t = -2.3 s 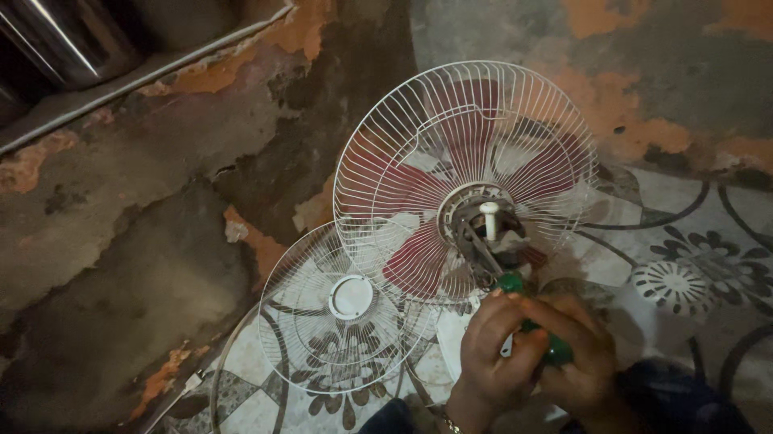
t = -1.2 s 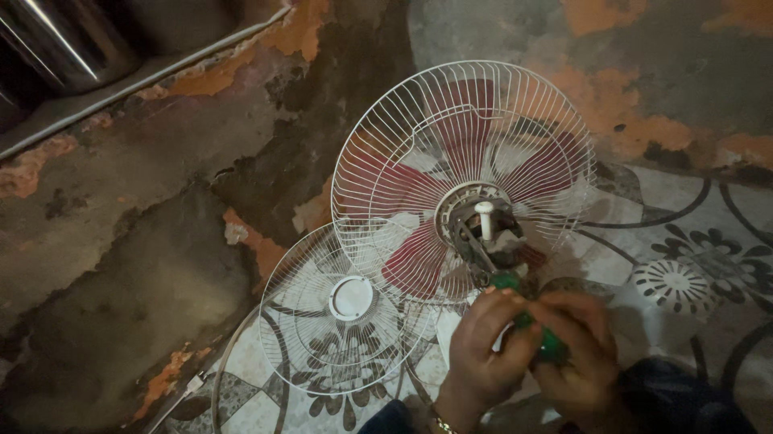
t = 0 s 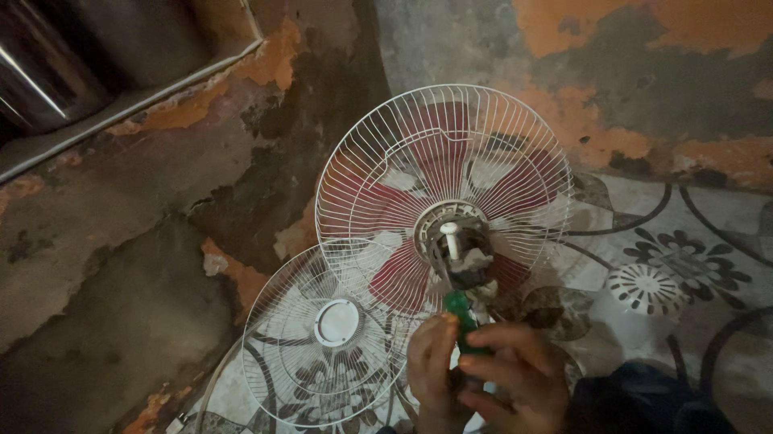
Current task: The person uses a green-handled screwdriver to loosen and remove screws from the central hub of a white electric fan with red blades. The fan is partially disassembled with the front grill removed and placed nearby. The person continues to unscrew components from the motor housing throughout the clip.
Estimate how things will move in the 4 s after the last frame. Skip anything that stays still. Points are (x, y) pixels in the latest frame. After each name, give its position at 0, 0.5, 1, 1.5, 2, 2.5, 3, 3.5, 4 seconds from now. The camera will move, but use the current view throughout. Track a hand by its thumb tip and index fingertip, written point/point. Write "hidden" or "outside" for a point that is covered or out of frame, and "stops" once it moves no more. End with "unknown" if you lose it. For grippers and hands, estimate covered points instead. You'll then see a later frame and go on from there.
green-handled screwdriver: (459, 307) (470, 310) (474, 313) (477, 304) (470, 314) (474, 316) (476, 314) (476, 311) (469, 315)
left hand: (481, 356)/(452, 324) (496, 349)/(481, 305) (505, 355)/(483, 305) (487, 346)/(497, 310) (426, 319)/(423, 272) (358, 305)/(342, 299) (410, 304)/(386, 294) (500, 345)/(485, 333) (502, 353)/(486, 328)
right hand: (464, 395)/(476, 362) (500, 378)/(489, 366) (501, 387)/(493, 368) (509, 379)/(503, 353) (504, 387)/(493, 366) (495, 390)/(498, 365) (496, 393)/(500, 360) (498, 392)/(508, 360) (490, 394)/(509, 363)

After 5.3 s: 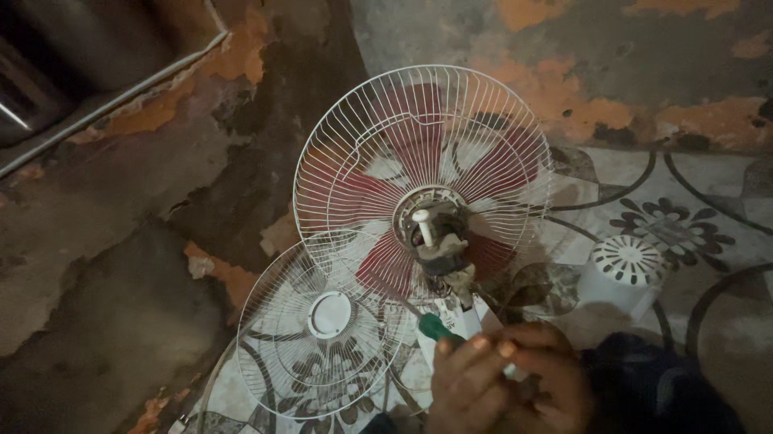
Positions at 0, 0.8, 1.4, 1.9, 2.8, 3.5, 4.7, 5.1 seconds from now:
green-handled screwdriver: (435, 329) (518, 321) (513, 328) (510, 324) (504, 324) (494, 325) (508, 326) (550, 339)
left hand: (514, 380)/(511, 378) (578, 401)/(594, 378) (545, 340)/(535, 309) (571, 395)/(582, 368) (550, 390)/(555, 370) (539, 385)/(538, 352) (551, 381)/(554, 359) (567, 397)/(570, 394)
right hand: (495, 392)/(520, 352) (503, 338)/(508, 317) (495, 331)/(501, 308) (495, 325)/(504, 300) (522, 343)/(514, 319) (522, 352)/(502, 316) (526, 346)/(511, 317) (562, 359)/(558, 328)

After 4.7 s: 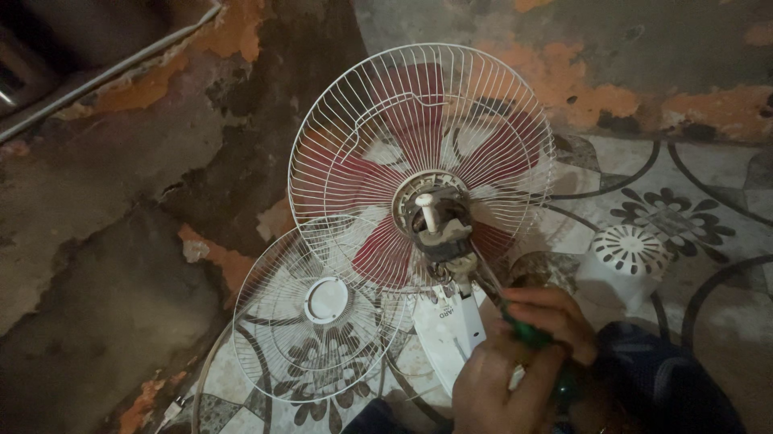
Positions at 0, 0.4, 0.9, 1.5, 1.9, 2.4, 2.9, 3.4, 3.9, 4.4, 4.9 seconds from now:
green-handled screwdriver: (513, 316) (557, 329) (520, 322) (538, 306) (527, 310) (529, 315) (519, 300) (555, 292) (530, 334) (540, 348) (591, 341)
left hand: (558, 372)/(562, 350) (575, 389)/(578, 386) (555, 378)/(561, 352) (481, 318)/(476, 294) (424, 229)/(431, 218) (452, 221)/(448, 222) (435, 264)/(432, 260) (399, 268)/(387, 264) (423, 275)/(410, 267) (443, 264)/(428, 243) (444, 270)/(441, 270)
right hand: (530, 337)/(516, 307) (568, 350)/(565, 319) (524, 342)/(516, 311) (526, 309)/(533, 294) (512, 311)/(518, 297) (513, 312)/(523, 301) (518, 324)/(515, 284) (592, 296)/(565, 280) (529, 335)/(523, 334) (540, 345)/(539, 336) (583, 348)/(582, 339)

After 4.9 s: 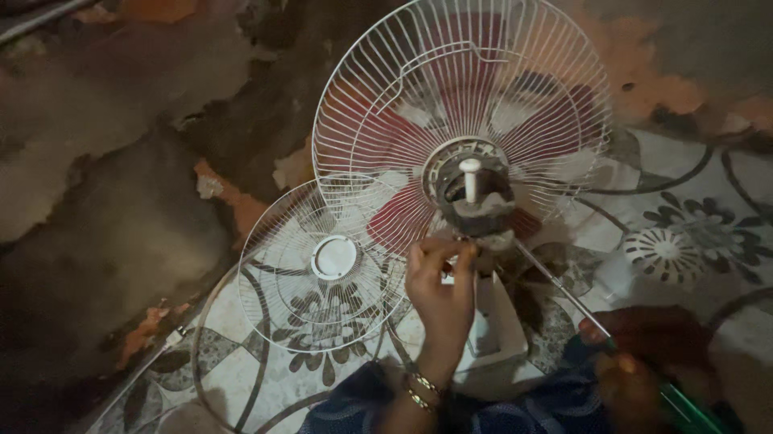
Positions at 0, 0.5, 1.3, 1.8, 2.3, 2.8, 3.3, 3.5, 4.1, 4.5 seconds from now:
green-handled screwdriver: (618, 350) (640, 356) (675, 361) (634, 338) (558, 328) (555, 337) (585, 344) (571, 355) (539, 341) hidden
left hand: (469, 251)/(465, 251) (499, 244)/(479, 257) (481, 250)/(480, 253) (437, 308)/(378, 284) (464, 297)/(453, 284) (457, 292)/(449, 279) (463, 293)/(452, 278) (465, 294)/(456, 279) (435, 286)/(422, 274) (451, 283)/(445, 273)
right hand: (608, 356)/(607, 345) (638, 355)/(640, 344) (688, 363)/(671, 348) (622, 331)/(620, 325) (542, 330)/(553, 318) (528, 321)/(537, 314) (563, 330)/(571, 325) (545, 347)/(564, 339) (543, 347)/(554, 335) (501, 312)/(508, 318)

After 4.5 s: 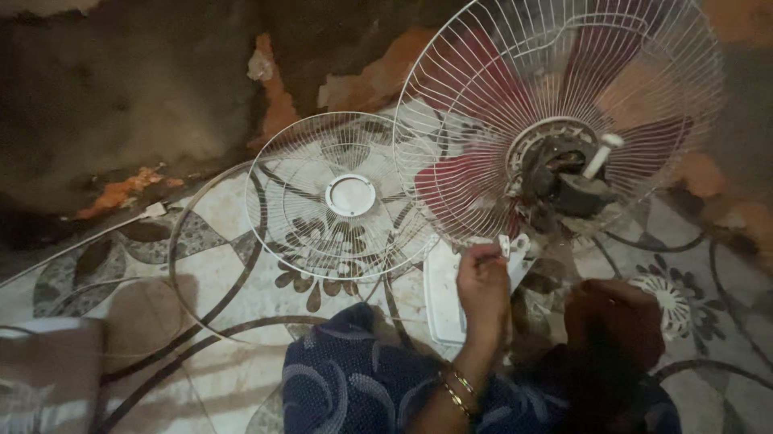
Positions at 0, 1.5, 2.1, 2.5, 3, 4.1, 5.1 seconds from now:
green-handled screwdriver: hidden (524, 299) (567, 299) (648, 293) (644, 287) (605, 281) (626, 286)
left hand: (499, 265)/(494, 253) (523, 250)/(551, 254) (548, 264)/(561, 248) (670, 303)/(683, 264) (639, 322)/(641, 287) (605, 321)/(591, 287) (650, 336)/(645, 296)
right hand: (571, 300)/(579, 307) (536, 322)/(533, 292) (555, 360)/(556, 341) (624, 328)/(624, 304) (629, 337)/(626, 311) (628, 329)/(614, 307) (638, 328)/(631, 302)

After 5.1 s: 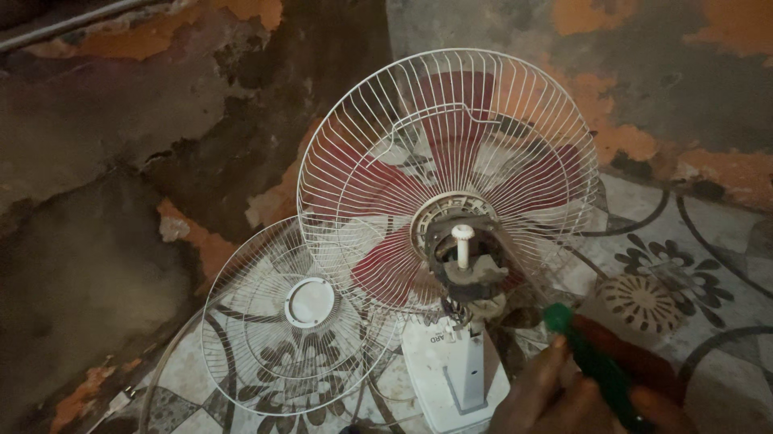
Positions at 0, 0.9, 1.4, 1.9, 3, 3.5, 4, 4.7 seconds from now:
green-handled screwdriver: (559, 322) (531, 344) (547, 346) (558, 347) (552, 358) stops
left hand: (582, 391)/(564, 346) (557, 393)/(542, 365) (514, 373)/(503, 332) (531, 342)/(556, 338) (526, 355)/(550, 351) (527, 357)/(552, 354) (531, 359)/(551, 345) (542, 360)/(554, 338)
right hand: (593, 355)/(582, 323) (568, 416)/(560, 376) (569, 409)/(587, 381) (596, 412)/(636, 408) (564, 412)/(608, 392) (562, 407)/(606, 396) (557, 414)/(603, 395) (554, 410)/(603, 399)

